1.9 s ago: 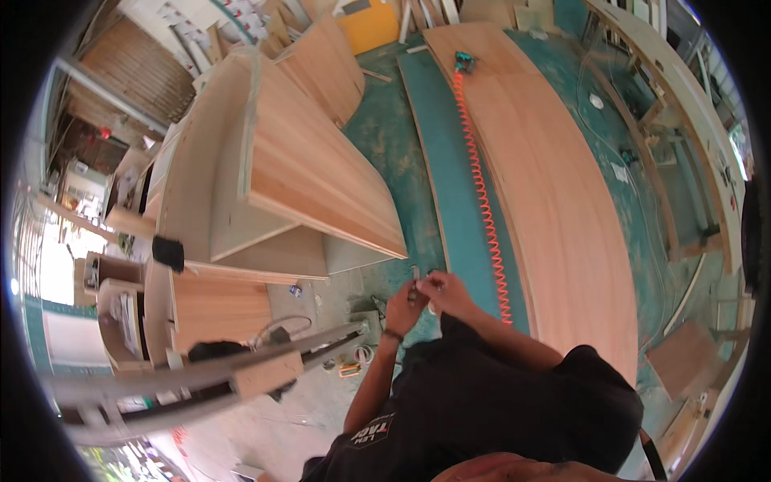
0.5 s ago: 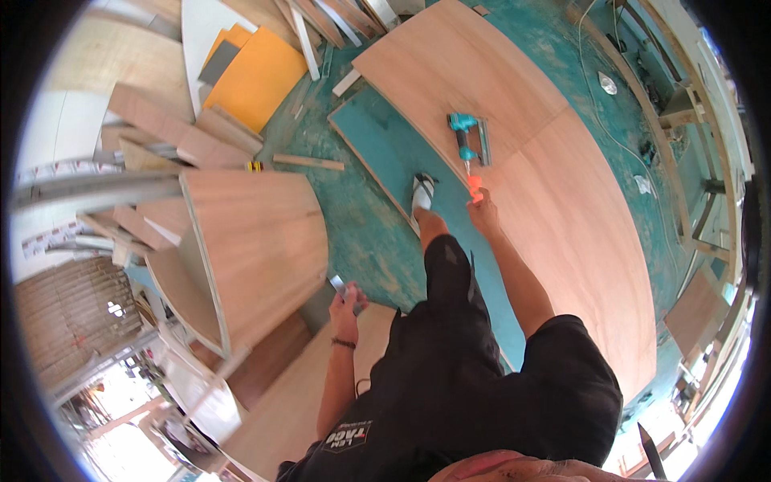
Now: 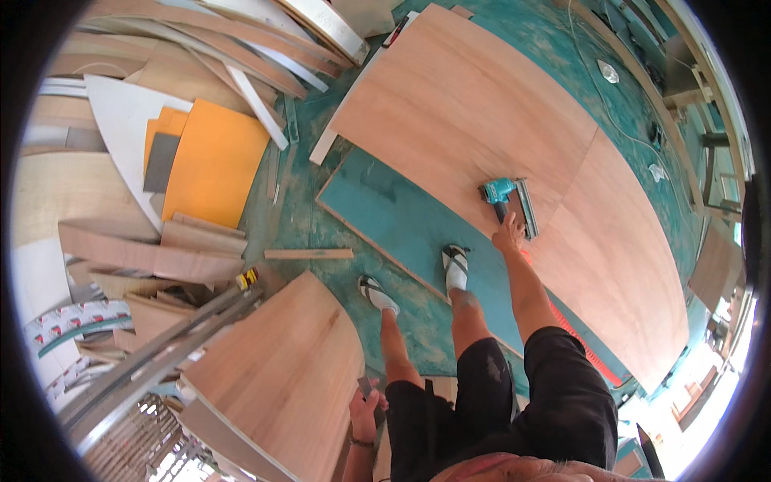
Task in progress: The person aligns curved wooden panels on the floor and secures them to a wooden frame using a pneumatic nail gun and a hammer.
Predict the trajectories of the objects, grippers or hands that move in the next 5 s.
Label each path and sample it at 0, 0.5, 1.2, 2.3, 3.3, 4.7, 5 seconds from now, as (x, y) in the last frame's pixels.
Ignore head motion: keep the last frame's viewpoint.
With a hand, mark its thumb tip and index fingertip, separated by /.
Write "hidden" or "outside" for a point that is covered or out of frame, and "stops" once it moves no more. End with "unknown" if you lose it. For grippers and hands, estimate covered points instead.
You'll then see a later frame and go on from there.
teal pneumatic nail gun: (504, 200) (472, 246) (187, 452) (181, 453) (245, 458) (236, 347) (275, 154)
strip of nails: (365, 387) (304, 362) (259, 478) (128, 392) (184, 375) hidden hidden
orange coiled air hose: (581, 341) (526, 378) hidden outside outside outside (231, 420)
left hand: (375, 391)/(375, 383) (317, 364)/(315, 365) outside/(244, 481) (146, 413)/(151, 401) (190, 404)/(190, 360) (103, 361)/(114, 322) (166, 217)/(179, 206)
right hand: (501, 233)/(511, 215) (471, 264)/(487, 253) outside/(208, 445) outside/(213, 470) (248, 469)/(257, 444) (236, 366)/(244, 335) (274, 185)/(295, 153)

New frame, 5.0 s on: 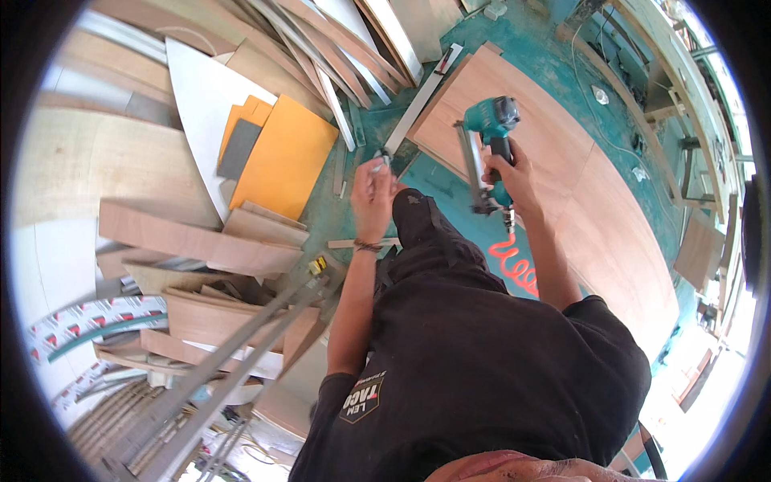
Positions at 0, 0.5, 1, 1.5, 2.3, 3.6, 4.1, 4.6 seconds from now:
teal pneumatic nail gun: (492, 142) (446, 115) (472, 123) stops
large plywood panel: (572, 199) (572, 199) (572, 199) (482, 111) (491, 108) (517, 135) (513, 126) (508, 126)
orange coiled air hose: (518, 268) (523, 179) (504, 152) (462, 148) (490, 144) (493, 137) stops
left hand: (384, 169)/(383, 164) (350, 97)/(349, 107) (420, 85)/(419, 94) (451, 82)/(459, 95) (444, 91)/(449, 106) (482, 57)/(491, 68) (484, 52)/(494, 65) (480, 48)/(490, 60)
right hand: (490, 157)/(489, 143) (444, 126)/(458, 118) (468, 124)/(480, 123) (471, 124)/(482, 131) (469, 120)/(476, 125) stops

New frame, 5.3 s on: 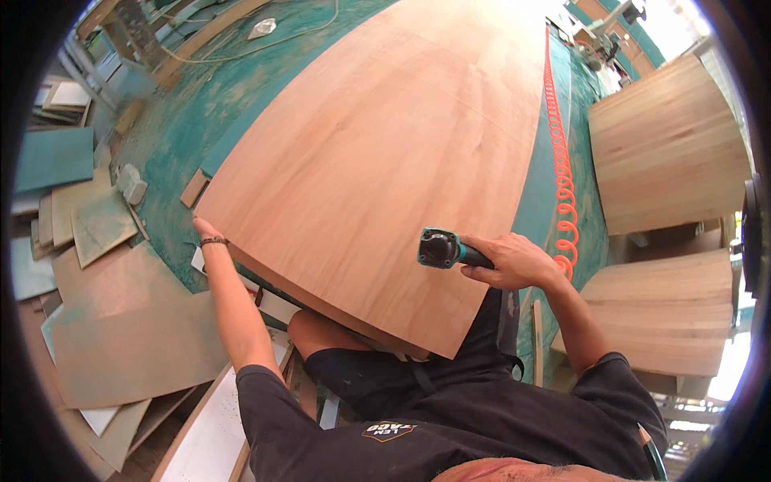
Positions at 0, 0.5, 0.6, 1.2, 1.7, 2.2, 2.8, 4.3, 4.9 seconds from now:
teal pneumatic nail gun: (451, 249) (446, 252) (446, 251) (465, 236) (495, 247) (420, 244) (425, 261) (428, 239) (425, 239)
large plywood panel: (404, 151) (392, 174) (382, 167) (410, 259) (419, 258) (420, 173) (449, 165) (398, 177) (424, 174)
orange coiled air hose: (563, 181) (561, 187) (559, 178) (565, 160) (564, 156) (559, 184) (549, 207) (534, 179) (538, 183)
left hand: (194, 208)/(207, 196) (204, 204)/(215, 193) (210, 213)/(223, 199) (376, 323)/(386, 313) (423, 352)/(421, 345) (413, 355)/(410, 344) (413, 357)/(413, 346) (423, 343)/(418, 327) (418, 353)/(412, 336)
right hand: (467, 271)/(459, 239) (470, 272)/(463, 240) (467, 270)/(459, 240) (460, 256)/(454, 230) (457, 258)/(458, 242) (448, 262)/(439, 237) (453, 277)/(446, 259) (437, 256)/(419, 231) (434, 256)/(425, 234)

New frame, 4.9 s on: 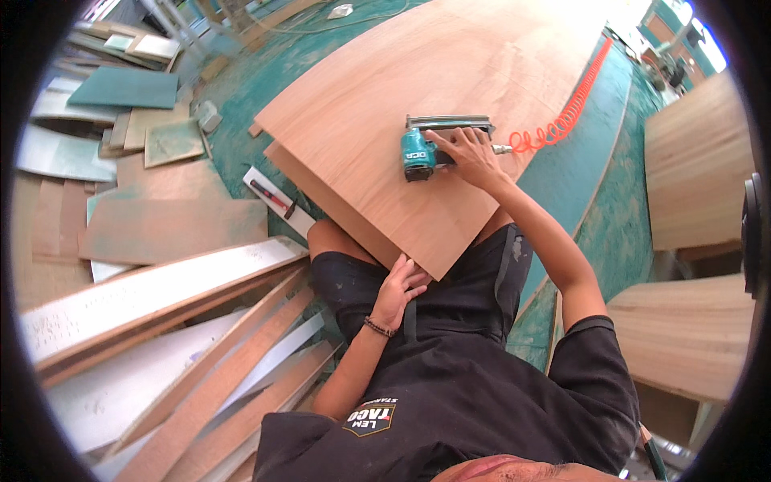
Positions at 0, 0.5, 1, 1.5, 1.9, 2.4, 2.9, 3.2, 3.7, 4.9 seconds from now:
teal pneumatic nail gun: (434, 145) (438, 142) (438, 142) (438, 142) (434, 127) (443, 124) stops
narrow wooden batten: (555, 325) (555, 325) (555, 325) (555, 325) (555, 325) (555, 325) (557, 356) (568, 329) (606, 207) (581, 107)
large plywood panel: (440, 96) (456, 85) (455, 82) (428, 95) (473, 84) stops
orange coiled air hose: (566, 120) (566, 117) (566, 117) (566, 117) (517, 88) (551, 80) stops
left hand: (410, 260)/(414, 251) (381, 248)/(382, 242) (414, 256)/(417, 253) (385, 216)/(356, 208) (385, 213)/(362, 191) (368, 211)/(340, 188) (467, 174)/(477, 143) (500, 168)/(510, 141) (530, 151)/(531, 126) (531, 143)/(525, 117)
right hand: (447, 167)/(429, 132) (456, 185)/(453, 155) (468, 180)/(472, 150) (461, 173)/(470, 149) (462, 135)/(456, 119) (554, 258)/(563, 250) (542, 387)/(559, 383) (550, 367)/(562, 367) (595, 214)/(596, 212) (581, 115)/(585, 115)

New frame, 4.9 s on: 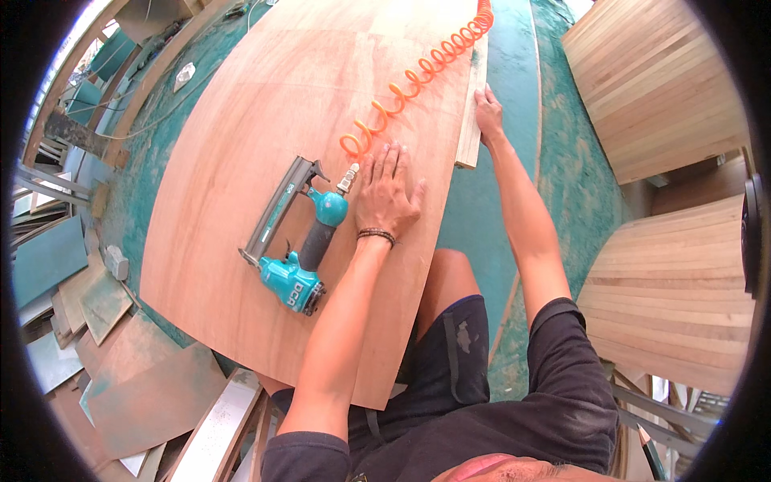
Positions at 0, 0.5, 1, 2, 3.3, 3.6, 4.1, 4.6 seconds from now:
narrow wooden batten: (475, 96) (473, 84) (481, 79) (492, 111) (473, 87) stops
right hand: (476, 91)/(481, 84) (477, 77)/(482, 72) (473, 73)/(481, 71) (485, 102)/(477, 110) (468, 79)/(466, 86) stops

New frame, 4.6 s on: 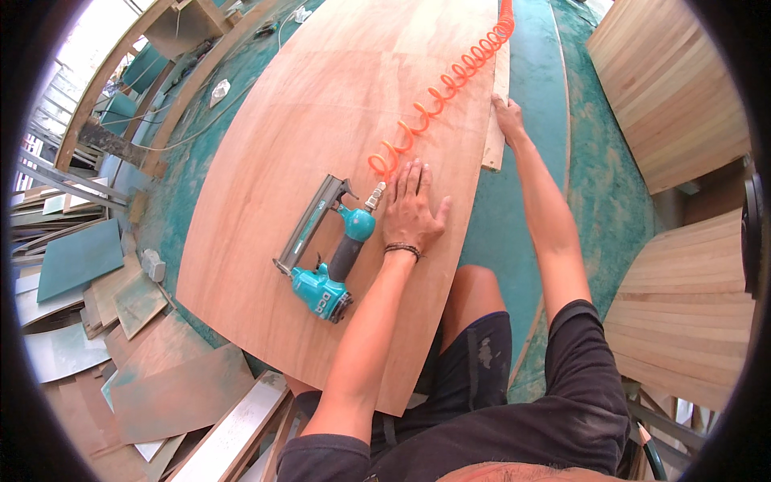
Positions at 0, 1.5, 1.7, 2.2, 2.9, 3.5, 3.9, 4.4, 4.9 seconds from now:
narrow wooden batten: (498, 102) (493, 117) (495, 108) (498, 87) (492, 90) (495, 86) (495, 88) (498, 94) (495, 116)
right hand: (491, 93)/(490, 99) (487, 106)/(490, 110) (488, 98)/(491, 103) (490, 77)/(491, 83) (493, 78)/(502, 78) (495, 77)/(503, 75) (496, 76)/(505, 75) (497, 85)/(503, 81) (494, 109)/(501, 103)

